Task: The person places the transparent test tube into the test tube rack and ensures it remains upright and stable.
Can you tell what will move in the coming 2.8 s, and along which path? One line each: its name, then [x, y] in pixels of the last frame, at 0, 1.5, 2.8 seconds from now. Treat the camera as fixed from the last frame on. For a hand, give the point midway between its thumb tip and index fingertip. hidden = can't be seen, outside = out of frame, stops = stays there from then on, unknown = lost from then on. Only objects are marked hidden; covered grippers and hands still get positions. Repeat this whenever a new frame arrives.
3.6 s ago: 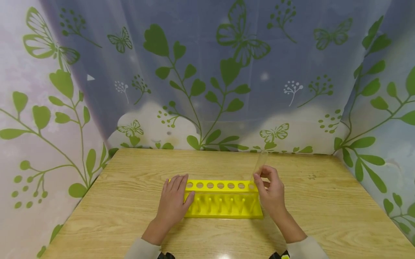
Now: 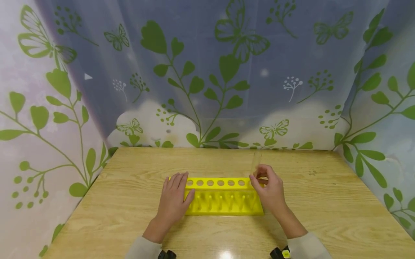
left hand: [192, 179] [194, 180] [178, 176]
right hand: [251, 171] [250, 169] [259, 174]

